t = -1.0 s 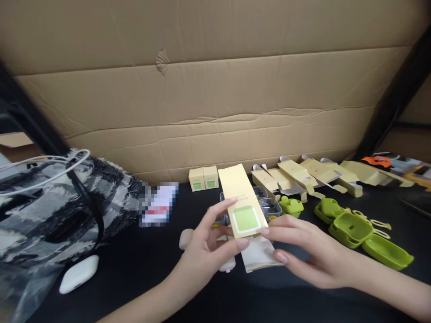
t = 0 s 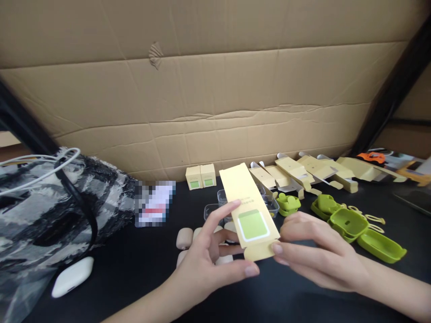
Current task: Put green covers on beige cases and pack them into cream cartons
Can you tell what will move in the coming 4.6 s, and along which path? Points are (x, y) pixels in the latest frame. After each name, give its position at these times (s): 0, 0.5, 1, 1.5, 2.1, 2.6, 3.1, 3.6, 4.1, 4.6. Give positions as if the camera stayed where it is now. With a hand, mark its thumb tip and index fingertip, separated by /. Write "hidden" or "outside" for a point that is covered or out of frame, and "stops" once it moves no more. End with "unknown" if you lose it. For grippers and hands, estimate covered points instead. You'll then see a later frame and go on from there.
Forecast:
cream carton with green picture: (249, 212) (251, 214) (252, 216) (284, 303) (271, 280) (277, 291) (281, 298) (268, 307) (273, 301) (274, 286)
assembled case with green cover and clear base: hidden hidden hidden (258, 234) (255, 234) (258, 243) (257, 257) (279, 286) (264, 285) hidden
left hand: (258, 274)/(239, 205) (254, 265)/(242, 212) (246, 259)/(219, 196) outside/(262, 294) (263, 318)/(253, 277) outside/(254, 279) outside/(245, 274) (263, 322)/(250, 284) outside/(246, 276) outside/(260, 278)
right hand: (282, 253)/(269, 248) (273, 250)/(266, 215) (275, 258)/(265, 208) (274, 226)/(269, 215) (265, 246)/(264, 232) (268, 256)/(272, 244) (270, 281)/(287, 258) (294, 313)/(262, 282) (275, 296)/(270, 305) (293, 293)/(266, 260)

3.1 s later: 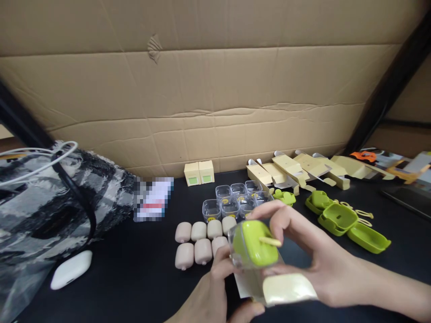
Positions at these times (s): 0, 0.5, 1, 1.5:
cream carton with green picture: (276, 285) (264, 293) (269, 287) (270, 275)
assembled case with green cover and clear base: (255, 247) (274, 272) (261, 273) hidden
left hand: (256, 310)/(243, 264) (259, 307)/(248, 272) (259, 312)/(244, 264) (258, 315)/(256, 267)
right hand: (266, 269)/(283, 247) (287, 297)/(259, 269) (271, 282)/(266, 291) (288, 279)/(263, 250)

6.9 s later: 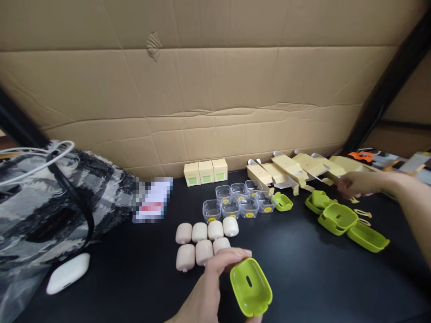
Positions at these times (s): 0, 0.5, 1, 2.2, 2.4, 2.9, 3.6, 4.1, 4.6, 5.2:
green cover: (251, 286) (230, 240) (242, 250) (251, 265) (239, 254) (247, 258) (245, 257) (252, 268) (253, 276) (255, 273)
pale yellow loop strap: hidden (296, 169) hidden (251, 261) (255, 243) (254, 252) (254, 256) (254, 261) (254, 265) (254, 269)
left hand: (250, 315)/(242, 258) (228, 262)/(222, 223) (236, 270)/(237, 250) (248, 289)/(241, 253) (234, 272)/(227, 226) (241, 278)/(249, 236) (251, 279)/(238, 236) (260, 295)/(249, 248) (264, 315)/(254, 258) (257, 308)/(258, 248)
right hand: (335, 164)/(330, 168) (294, 169)/(287, 167) (252, 257)/(245, 249) (255, 261)/(255, 270) (254, 247)/(257, 251) (267, 257)/(256, 255) (276, 270)/(256, 257) (290, 286)/(255, 280) (293, 307)/(255, 295) (249, 260)/(249, 275)

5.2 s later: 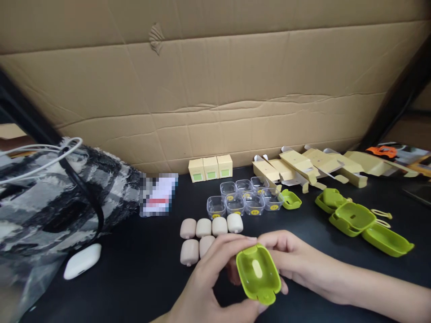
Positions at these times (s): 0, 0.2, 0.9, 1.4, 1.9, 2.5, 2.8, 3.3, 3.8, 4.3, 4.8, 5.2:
green cover: (259, 273) (261, 280) (266, 293) (279, 306) (283, 313) (258, 277) (247, 274) (245, 279) (248, 285) (251, 290) stops
pale yellow loop strap: (257, 268) (259, 273) (263, 285) (275, 306) (277, 314) (257, 275) hidden hidden hidden hidden hidden hidden
light beige case: (235, 223) (235, 223) (235, 223) (234, 224) (243, 222) (273, 246) (266, 279) (259, 280) (262, 287) (266, 299) (264, 299) (265, 295)
left hand: (260, 308)/(262, 248) (267, 318)/(263, 249) outside/(262, 267) outside/(272, 268) outside/(276, 287) (253, 283)/(257, 256) (240, 266)/(251, 256) (242, 266)/(253, 266) (242, 268)/(251, 272) (253, 287)/(248, 278) (248, 267)/(253, 277) (252, 278)/(253, 278)
right hand: (252, 260)/(252, 273) (251, 264)/(257, 276) (256, 269)/(269, 270) (252, 235)/(233, 221) (246, 236)/(241, 217) (272, 265)/(271, 225) (272, 306)/(262, 266) (262, 298)/(248, 276) (259, 314)/(247, 280) (258, 306)/(256, 307) (258, 314)/(257, 317) (265, 302)/(253, 303)

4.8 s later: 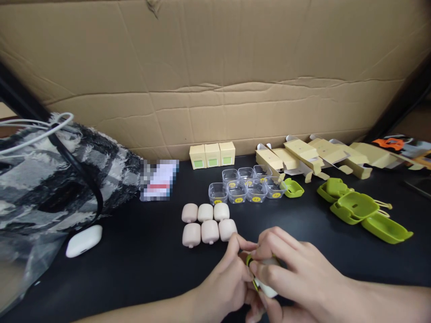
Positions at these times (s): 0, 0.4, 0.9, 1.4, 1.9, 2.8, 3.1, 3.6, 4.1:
green cover: (253, 271) (254, 270) (268, 283) (303, 243) (257, 186) (206, 178) (205, 180) stops
pale yellow loop strap: hidden hidden hidden hidden (271, 182) (206, 171) (206, 173) (206, 177) (205, 177)
light beige case: (267, 278) (268, 275) (270, 279) (305, 240) (245, 190) hidden hidden hidden hidden
clear plastic shell with yellow sticker: (218, 193) (218, 193) (218, 193) (218, 193) (210, 191) (205, 191) stops
left hand: (251, 249)/(255, 258) (254, 259)/(254, 259) (254, 262)/(252, 259) (242, 226)/(242, 207) (212, 197)/(216, 184) (209, 189)/(214, 181) stops
right hand: (259, 291)/(257, 293) (266, 280)/(254, 282) (264, 292)/(254, 278) (287, 267)/(284, 225) (253, 201)/(249, 171) (204, 187)/(200, 173) (201, 187)/(200, 175) (206, 193)/(201, 180) (206, 184)/(205, 176)

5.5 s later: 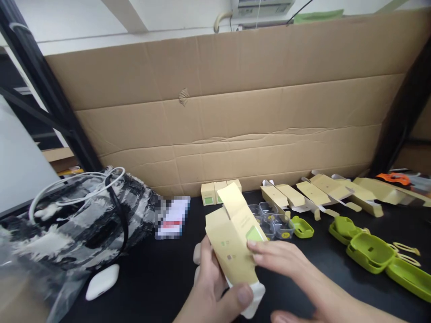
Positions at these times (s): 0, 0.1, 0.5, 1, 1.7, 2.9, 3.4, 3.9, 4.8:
green cover: hidden hidden (221, 220) (221, 220) (221, 220) (221, 220) (221, 220) (220, 219) (284, 306)
pale yellow loop strap: hidden hidden hidden hidden hidden hidden (221, 217) (220, 214) (291, 300)
clear plastic shell with yellow sticker: hidden hidden hidden hidden (222, 231) (222, 231) (222, 231) (221, 229) outside
cream carton with green picture: (236, 242) (235, 239) (249, 244) (247, 243) (253, 250) (257, 266) outside outside outside
left hand: (247, 281)/(227, 222) (246, 269)/(226, 223) (238, 272)/(223, 224) (252, 294)/(231, 236) outside/(237, 250) outside/(238, 261) outside/(267, 315) outside/(262, 306) outside/(258, 298)
right hand: (274, 310)/(255, 262) (280, 315)/(257, 276) outside/(262, 252) (279, 320)/(269, 303) (290, 302)/(280, 305) (302, 320)/(279, 310) (236, 203)/(235, 204) (217, 227)/(217, 214) outside/(283, 311)

